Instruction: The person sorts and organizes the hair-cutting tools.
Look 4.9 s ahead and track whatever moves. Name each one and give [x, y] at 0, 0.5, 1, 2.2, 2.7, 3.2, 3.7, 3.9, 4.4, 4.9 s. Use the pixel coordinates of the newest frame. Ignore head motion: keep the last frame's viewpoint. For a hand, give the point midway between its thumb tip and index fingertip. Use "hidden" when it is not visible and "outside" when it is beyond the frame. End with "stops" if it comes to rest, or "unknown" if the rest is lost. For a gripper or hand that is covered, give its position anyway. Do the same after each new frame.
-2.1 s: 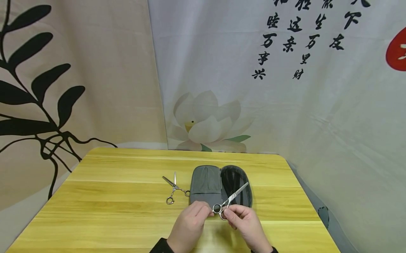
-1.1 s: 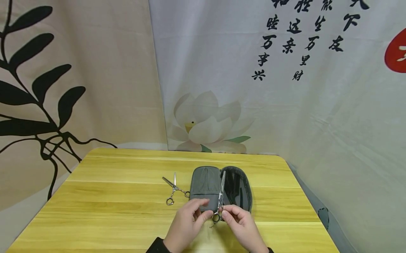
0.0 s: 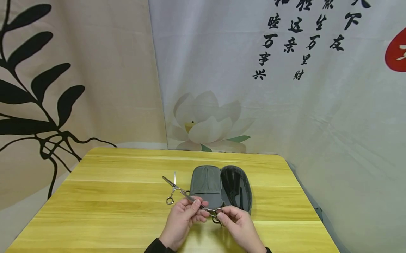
silver straight-blade hair scissors: [202, 207] [206, 208] [206, 209] [208, 205] [208, 209] [215, 205] [227, 203] [233, 203] [230, 203] [220, 209]
right hand: [215, 214] [220, 210] [215, 217] [216, 215] [216, 216] [224, 208] [236, 204] [242, 205] [238, 208] [225, 220]

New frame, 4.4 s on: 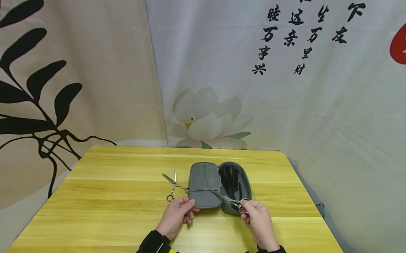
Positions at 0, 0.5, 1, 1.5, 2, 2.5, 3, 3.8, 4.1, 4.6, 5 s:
silver straight-blade hair scissors: [230, 200] [220, 206] [218, 205] [213, 201] [213, 200] [213, 199] stops
left hand: [193, 201] [193, 202] [195, 204] [196, 205] [196, 206] [196, 209] [197, 212] [199, 215] stops
right hand: [238, 205] [225, 217] [219, 216] [216, 219] [215, 218] [214, 215] [215, 214] [214, 213] [214, 213] [214, 212] [213, 215]

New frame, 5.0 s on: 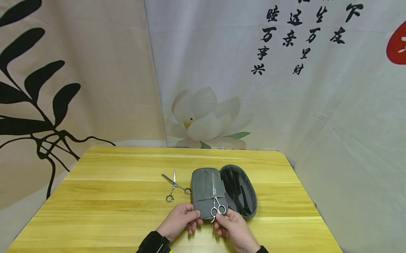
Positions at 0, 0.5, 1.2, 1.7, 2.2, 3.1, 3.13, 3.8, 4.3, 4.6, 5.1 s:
left hand: [199, 217] [199, 216] [202, 202] [214, 196] [214, 196] [211, 197] [211, 197] [210, 217] [207, 217] stops

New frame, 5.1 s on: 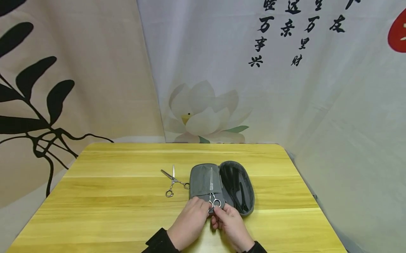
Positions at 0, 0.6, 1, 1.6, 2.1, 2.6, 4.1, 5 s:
silver straight-blade hair scissors: [211, 191] [213, 192] [214, 191] [215, 195] [215, 197] [216, 198] [214, 193] [213, 192]
left hand: [206, 210] [205, 192] [207, 191] [212, 197] [214, 195] [215, 194] [215, 198] [210, 197]
right hand: [210, 208] [212, 210] [212, 207] [215, 209] [211, 211] [221, 207] [222, 205] [213, 206]

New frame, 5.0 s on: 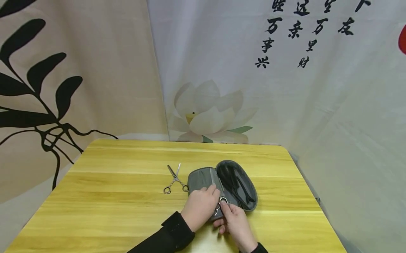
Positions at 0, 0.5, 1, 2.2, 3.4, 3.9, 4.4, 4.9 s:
silver thinning scissors: [176, 179] [176, 179] [176, 178] [169, 174] [206, 195] [204, 192] [199, 198] [209, 197]
left hand: [213, 196] [175, 188] [169, 190] [168, 185] [210, 208] [209, 206] [210, 205] [200, 196]
right hand: [216, 205] [215, 206] [216, 217] [219, 213] [217, 206] [215, 206] [216, 207] [221, 201]

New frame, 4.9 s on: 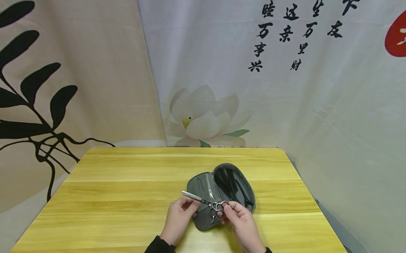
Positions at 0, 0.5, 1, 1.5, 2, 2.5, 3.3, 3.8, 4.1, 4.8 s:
silver thinning scissors: [207, 202] [207, 202] [209, 201] [211, 199] [213, 199] [221, 205] [217, 204] [214, 205] [206, 203] [205, 205]
gray zippered tool case: [220, 195] [220, 196] [220, 194] [220, 194] [205, 183] stops
left hand: [198, 202] [187, 197] [198, 205] [198, 205] [193, 199] [190, 198] [192, 199] [194, 200] [196, 202] [197, 203]
right hand: [219, 207] [219, 207] [222, 205] [224, 204] [224, 203] [233, 204] [229, 205] [227, 208] [218, 210] [212, 214]

